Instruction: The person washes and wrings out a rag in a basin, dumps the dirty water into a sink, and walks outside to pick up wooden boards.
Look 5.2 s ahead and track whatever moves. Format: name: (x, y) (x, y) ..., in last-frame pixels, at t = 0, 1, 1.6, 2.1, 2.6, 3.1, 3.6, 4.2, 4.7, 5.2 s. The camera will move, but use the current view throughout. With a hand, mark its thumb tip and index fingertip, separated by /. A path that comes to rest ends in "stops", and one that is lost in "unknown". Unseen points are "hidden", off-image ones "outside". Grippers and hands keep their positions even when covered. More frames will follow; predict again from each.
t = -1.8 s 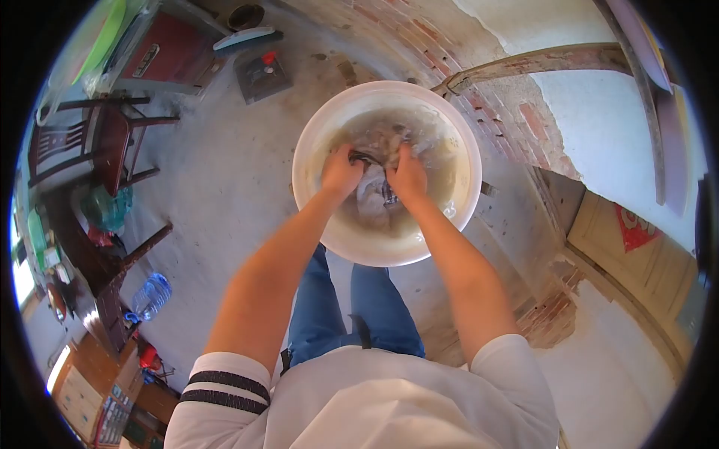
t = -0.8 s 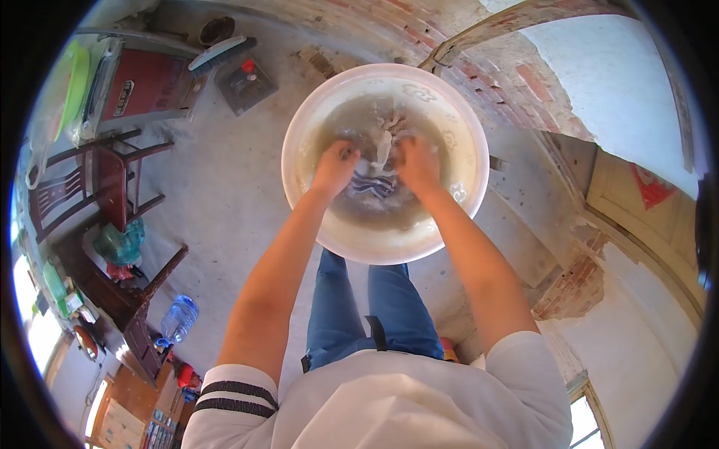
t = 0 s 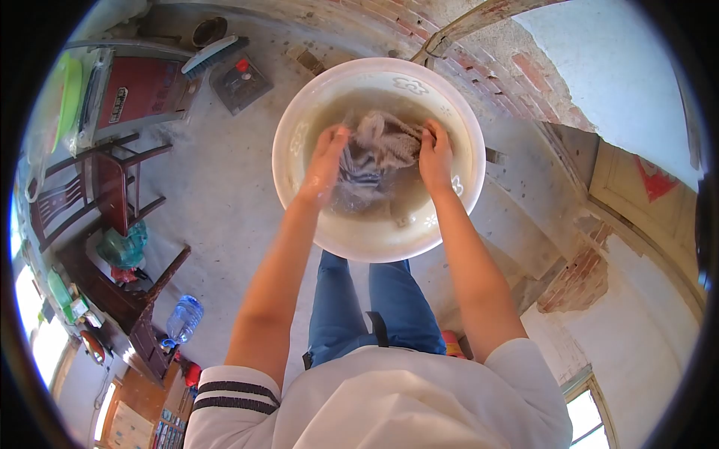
gray rag with dark stripes: (376, 154) (373, 161) (371, 163) (375, 206) (370, 165) (377, 145) (383, 156) (377, 170) (368, 156) (376, 167)
left hand: (357, 139)/(348, 131) (362, 138)/(370, 138) (357, 181)/(353, 175) (380, 180)/(374, 189) (355, 156)/(335, 142) (356, 143)/(373, 144) (359, 162)/(354, 155) (365, 150)/(368, 154) (341, 129)/(357, 129) (356, 153)/(358, 154)
right hand: (409, 136)/(418, 125) (381, 140)/(381, 136) (398, 162)/(412, 153) (400, 178)/(380, 171) (395, 155)/(404, 143) (356, 158)/(369, 152) (398, 148)/(407, 145) (395, 139)/(404, 137) (365, 171)/(378, 152) (397, 141)/(407, 141)

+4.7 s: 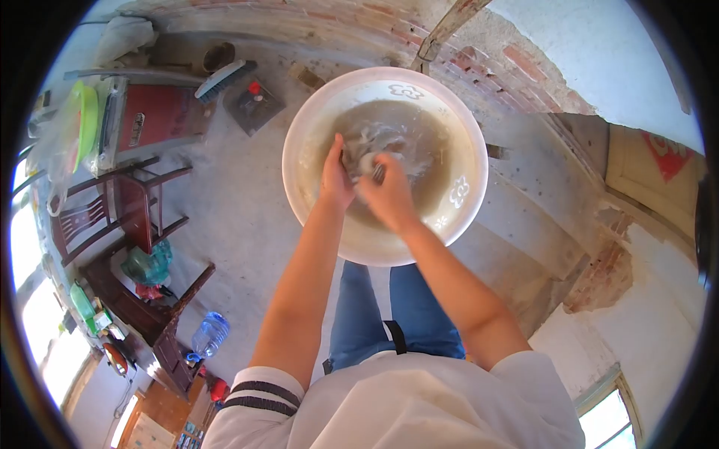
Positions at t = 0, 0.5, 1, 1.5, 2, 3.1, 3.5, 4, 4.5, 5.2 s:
gray rag with dark stripes: (368, 161) (377, 171) (362, 182) (402, 192) (388, 184) (385, 196) (408, 185) hidden hidden (321, 216)
left hand: (340, 138)/(357, 137) (355, 159)/(359, 160) (355, 156)/(367, 161) (383, 182)/(409, 176) (365, 157)/(379, 154) (364, 162)/(384, 163) (414, 179)/(416, 160) (449, 233)/(449, 227) (432, 233)/(438, 224) (281, 196)/(282, 188)
right hand: (365, 175)/(377, 156) (395, 145)/(406, 143) (353, 206)/(368, 191) (430, 148)/(400, 144) (394, 174)/(395, 156) (379, 192)/(377, 180) (418, 158)/(405, 158) (375, 183)/(374, 195) (381, 188)/(379, 195) (463, 163)/(474, 147)

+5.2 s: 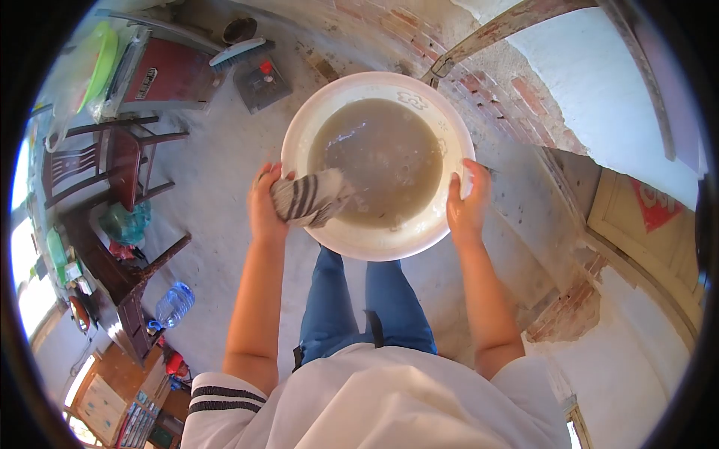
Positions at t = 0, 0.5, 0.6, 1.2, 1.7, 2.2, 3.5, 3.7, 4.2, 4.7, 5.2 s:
white plastic basin with flower pattern: (377, 166) (377, 184) (380, 194) (522, 353) (574, 344) (658, 262) hidden hidden hidden hidden hidden
gray rag with dark stripes: (311, 198) (301, 264) (302, 290) (479, 421) (593, 358) (685, 265) hidden hidden hidden hidden hidden
left hand: (278, 171)/(280, 164) (273, 226)/(286, 213) (268, 250)/(282, 229) (517, 396)/(517, 392) (611, 336)/(607, 336) (693, 238)/(692, 242) unknown
right hand: (452, 173)/(464, 161) (469, 183)/(468, 188) (477, 202)/(476, 204) (541, 381)/(536, 378) (569, 379)/(563, 380) (654, 305)/(649, 305) unknown

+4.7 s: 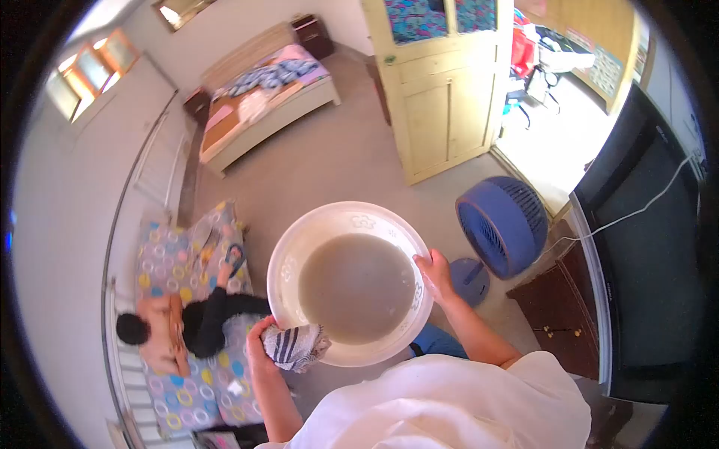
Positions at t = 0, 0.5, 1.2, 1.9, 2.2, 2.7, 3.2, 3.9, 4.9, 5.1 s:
white plastic basin with flower pattern: (351, 284) (383, 129) (505, 93) (579, 82) (596, 83) (621, 86) (640, 95) (654, 102) (665, 110) (667, 114)
gray rag with dark stripes: (294, 346) (324, 137) (468, 77) (558, 65) (578, 67) (608, 72) (629, 83) (645, 90) (660, 99) (662, 103)
left hand: (266, 321)/(273, 318) (319, 114)/(326, 116) (471, 65)/(471, 67) (559, 58)/(560, 60) (578, 60)/(578, 62) (608, 67)/(608, 69) (629, 78)/(629, 80) (645, 87)/(645, 88) (661, 99)/(661, 100) (664, 102)/(663, 104)
right hand: (417, 259)/(421, 262) (434, 151)/(436, 158) (533, 117)/(533, 123) (599, 106)/(598, 110) (613, 104)/(613, 107) (634, 105)/(633, 109) (650, 110)/(649, 112) (662, 115)/(661, 117) (669, 122)/(668, 124) (670, 125)/(669, 127)

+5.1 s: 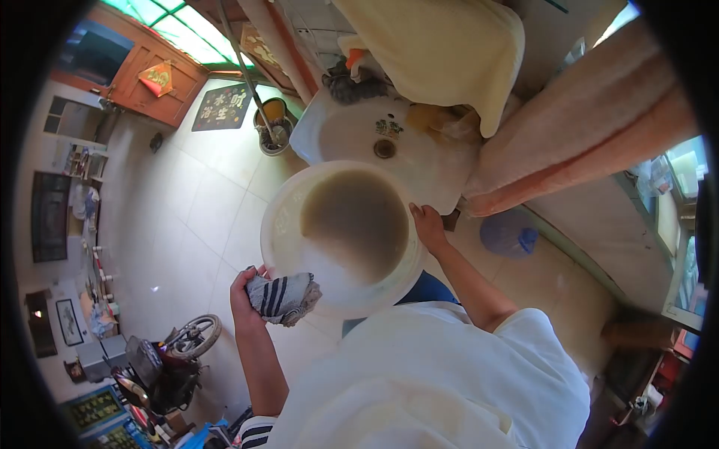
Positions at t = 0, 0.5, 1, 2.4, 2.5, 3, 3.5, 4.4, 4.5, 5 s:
white plastic basin with flower pattern: (344, 239) (321, 196) (318, 197) (338, 161) (338, 158) (351, 180) (379, 151) (353, 144) (371, 149) (384, 143)
gray rag with dark stripes: (283, 297) (244, 235) (234, 225) (247, 192) (248, 189) (262, 164) (308, 92) (263, 119) (276, 103) (346, 67)
orange faucet handle: (355, 57) (355, 57) (355, 57) (355, 57) (355, 57) (355, 57) (355, 57) (355, 57) (355, 57) (382, 52)
left hand: (251, 269)/(260, 267) (223, 191)/(242, 194) (217, 179)/(233, 178) (252, 150)/(269, 146) (254, 146)/(272, 143) (276, 99)/(294, 105) (339, 37)/(358, 52) (293, 83)/(294, 86) (310, 67)/(309, 65) (364, 49)/(376, 37)
right hand: (411, 205)/(418, 218) (396, 184)/(401, 201) (394, 192)/(397, 208) (408, 158)/(408, 161) (410, 158)/(409, 161) (404, 175)/(405, 184) (405, 175)/(405, 183) (415, 201)/(415, 201) stops

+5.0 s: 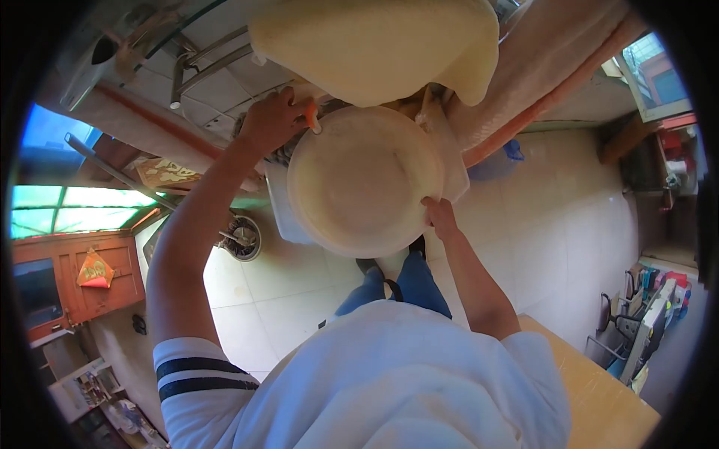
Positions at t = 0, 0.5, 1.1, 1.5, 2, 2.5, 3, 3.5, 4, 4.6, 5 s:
gray rag with dark stripes: (283, 147) (296, 150) (302, 239) (359, 202) (353, 200) stops
left hand: (304, 122)/(304, 104) (327, 97)/(316, 94) (265, 197)/(275, 200) (336, 202)/(328, 200) (329, 232)/(326, 230) (328, 233)/(328, 230) (328, 231)/(332, 232) (331, 236)/(331, 237) (324, 244)/(329, 243) (346, 243)/(351, 242) (347, 244)/(353, 243)
right hand: (425, 201)/(425, 205) (423, 204)/(423, 210) (417, 206)/(417, 207) (421, 210)/(419, 212) (422, 205)/(420, 205) (423, 199)/(424, 207) (471, 191)/(466, 192) (446, 193)/(441, 190) (470, 175)/(470, 181) (482, 165)/(481, 169) (484, 164)/(479, 161)

